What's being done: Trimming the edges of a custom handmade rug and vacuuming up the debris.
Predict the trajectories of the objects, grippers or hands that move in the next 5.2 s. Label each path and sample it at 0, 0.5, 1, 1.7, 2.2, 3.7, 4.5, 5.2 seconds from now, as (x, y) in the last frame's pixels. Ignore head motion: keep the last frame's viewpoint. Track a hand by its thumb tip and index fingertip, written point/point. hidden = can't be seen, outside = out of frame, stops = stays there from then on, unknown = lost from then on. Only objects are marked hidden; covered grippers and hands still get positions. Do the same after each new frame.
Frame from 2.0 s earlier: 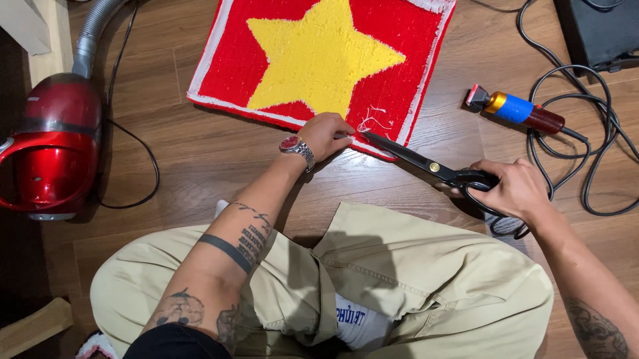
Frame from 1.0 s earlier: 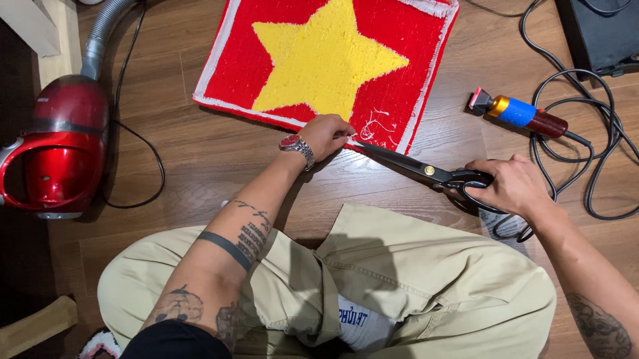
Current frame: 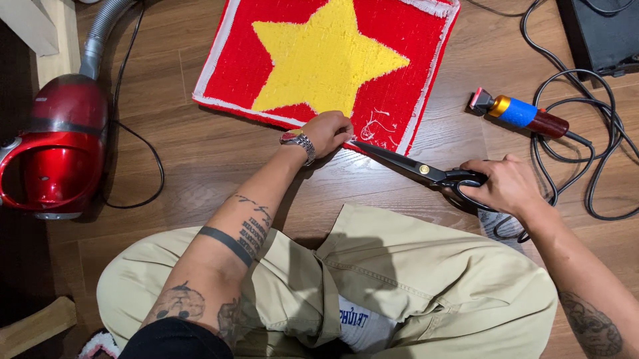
large black scissors: (424, 171) (423, 170) (420, 169) (418, 169) (415, 169) (410, 169) stops
left hand: (347, 136)/(345, 138) (338, 138)/(343, 133) (342, 137)/(340, 138) (340, 126)/(344, 128) (331, 132)/(340, 128) (324, 135)/(329, 130) (333, 130)/(331, 133) (327, 138)/(332, 131)
right hand: (460, 186)/(469, 173) (454, 188)/(467, 174) (460, 186)/(465, 173) (456, 187)/(461, 175) (453, 187)/(457, 175) (445, 188)/(453, 178) (442, 187)/(456, 177) (444, 185)/(451, 170)

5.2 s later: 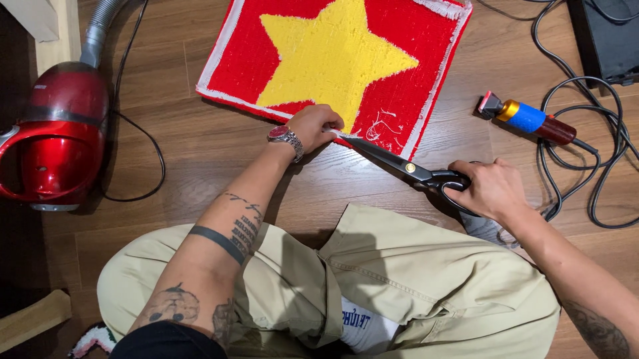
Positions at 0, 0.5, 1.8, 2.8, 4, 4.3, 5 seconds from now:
left hand: (332, 136)/(338, 129) (332, 136)/(338, 129) (325, 137)/(336, 127) (323, 138)/(331, 129) (327, 137)/(333, 129) (328, 137)/(331, 125) (306, 131)/(306, 126)
right hand: (449, 186)/(456, 172) (449, 186)/(455, 169) (440, 186)/(446, 171) (443, 184)/(454, 170) (436, 183)/(450, 170) (434, 183)/(444, 170) (430, 183)/(447, 171)

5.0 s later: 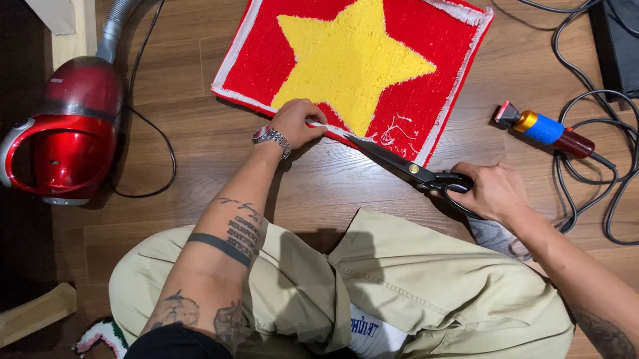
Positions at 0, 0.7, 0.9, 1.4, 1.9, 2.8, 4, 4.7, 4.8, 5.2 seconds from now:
large black scissors: (413, 170) (407, 167) (408, 167) (407, 165) (404, 165) (402, 164) (396, 162) stops
right hand: (443, 190)/(461, 178) (434, 188)/(454, 177) (437, 187)/(456, 175) (443, 185)/(452, 174) (435, 186)/(448, 173) (429, 186)/(446, 174) (425, 186)/(435, 173) (438, 180)/(446, 166) (436, 182)/(444, 167) (431, 184)/(439, 167)

